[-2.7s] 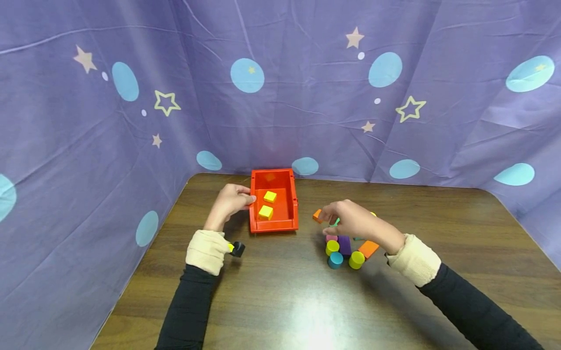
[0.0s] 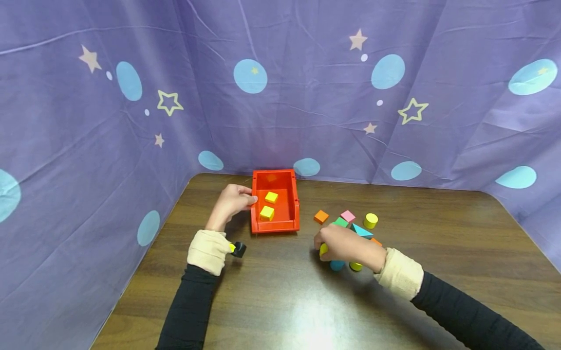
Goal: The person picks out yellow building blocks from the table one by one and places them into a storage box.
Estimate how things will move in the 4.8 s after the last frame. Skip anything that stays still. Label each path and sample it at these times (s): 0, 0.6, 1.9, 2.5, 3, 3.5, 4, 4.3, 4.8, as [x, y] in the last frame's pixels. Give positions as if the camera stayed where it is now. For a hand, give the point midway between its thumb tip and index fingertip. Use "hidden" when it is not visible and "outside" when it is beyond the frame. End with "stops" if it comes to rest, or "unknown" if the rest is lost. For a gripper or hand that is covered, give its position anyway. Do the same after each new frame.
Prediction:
yellow cylinder block: [325, 250] [324, 250] [323, 248] [320, 239] [316, 229] [310, 218] [305, 206] [301, 200] [297, 195]
right hand: [313, 255] [311, 255] [311, 254] [309, 246] [303, 235] [299, 224] [293, 210] [288, 203] [285, 198]

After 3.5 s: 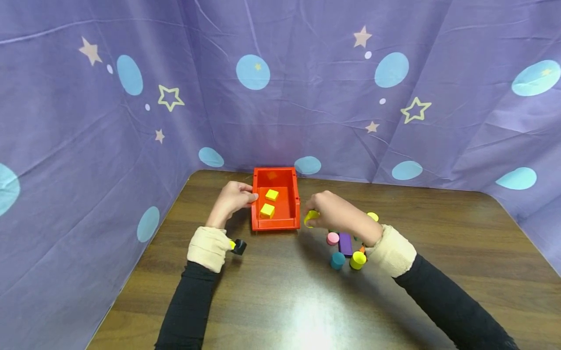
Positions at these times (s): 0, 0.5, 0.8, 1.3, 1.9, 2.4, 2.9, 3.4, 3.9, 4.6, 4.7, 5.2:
yellow cylinder block: [312, 217] [307, 205] [303, 198] [299, 193] [292, 189] [287, 185] [279, 183] [275, 186] [276, 187] [279, 188] stops
right hand: [300, 222] [294, 208] [290, 201] [287, 196] [280, 191] [274, 188] [268, 184] stops

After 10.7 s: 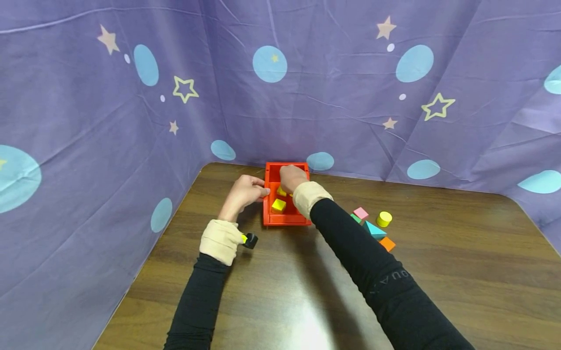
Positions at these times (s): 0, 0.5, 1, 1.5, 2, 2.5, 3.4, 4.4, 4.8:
right hand: [279, 184] [278, 181] [278, 180] [279, 176] [272, 175] [279, 174] [293, 171] [334, 177] [349, 181]

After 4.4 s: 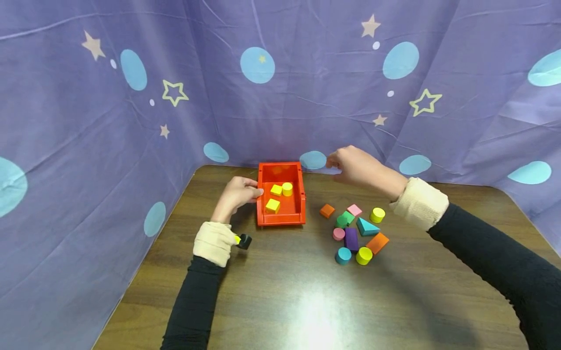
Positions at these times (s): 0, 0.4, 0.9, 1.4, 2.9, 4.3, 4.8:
right hand: [325, 176] [340, 179] [357, 184] [362, 194] [365, 213] stops

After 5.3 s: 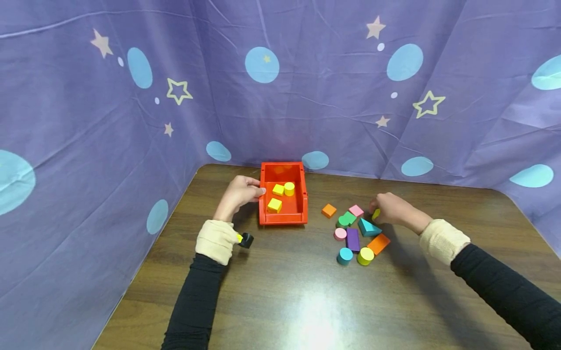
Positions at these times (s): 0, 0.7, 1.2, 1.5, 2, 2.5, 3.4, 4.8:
yellow cylinder block: [377, 214] [378, 214] [378, 214] [378, 213] [376, 207] [372, 200] [367, 186] [343, 177]
right hand: [368, 218] [369, 218] [370, 218] [368, 217] [367, 211] [363, 203] [357, 191] [332, 181]

